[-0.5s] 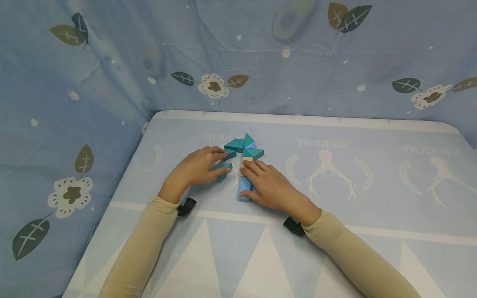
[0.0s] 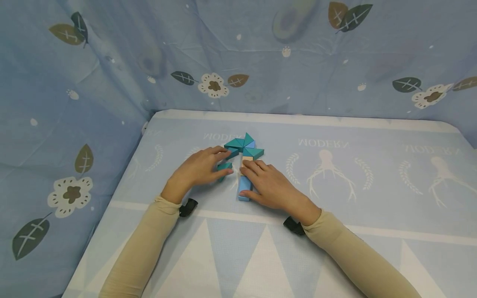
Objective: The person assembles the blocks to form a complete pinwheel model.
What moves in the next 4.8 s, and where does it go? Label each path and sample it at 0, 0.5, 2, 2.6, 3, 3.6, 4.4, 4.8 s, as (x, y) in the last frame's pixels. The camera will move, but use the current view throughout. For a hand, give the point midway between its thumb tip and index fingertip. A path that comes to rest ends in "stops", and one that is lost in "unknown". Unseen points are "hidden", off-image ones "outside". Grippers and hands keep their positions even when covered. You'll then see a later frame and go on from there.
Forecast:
left hand: (230, 163) (232, 163) (235, 162) (232, 159) (221, 159) (223, 170) stops

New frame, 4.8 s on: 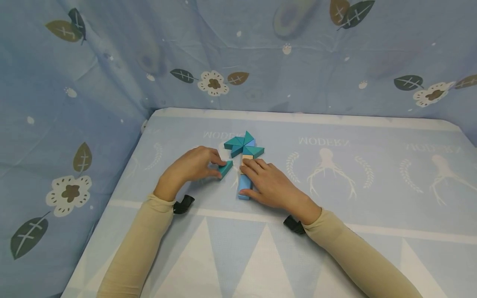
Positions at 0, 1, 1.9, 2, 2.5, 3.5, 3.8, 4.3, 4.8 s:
large teal triangular block: (225, 168) (229, 166) (232, 163) (232, 163) (233, 163) (236, 160) stops
left hand: (221, 172) (224, 169) (226, 168) (226, 167) (228, 167) (231, 165) stops

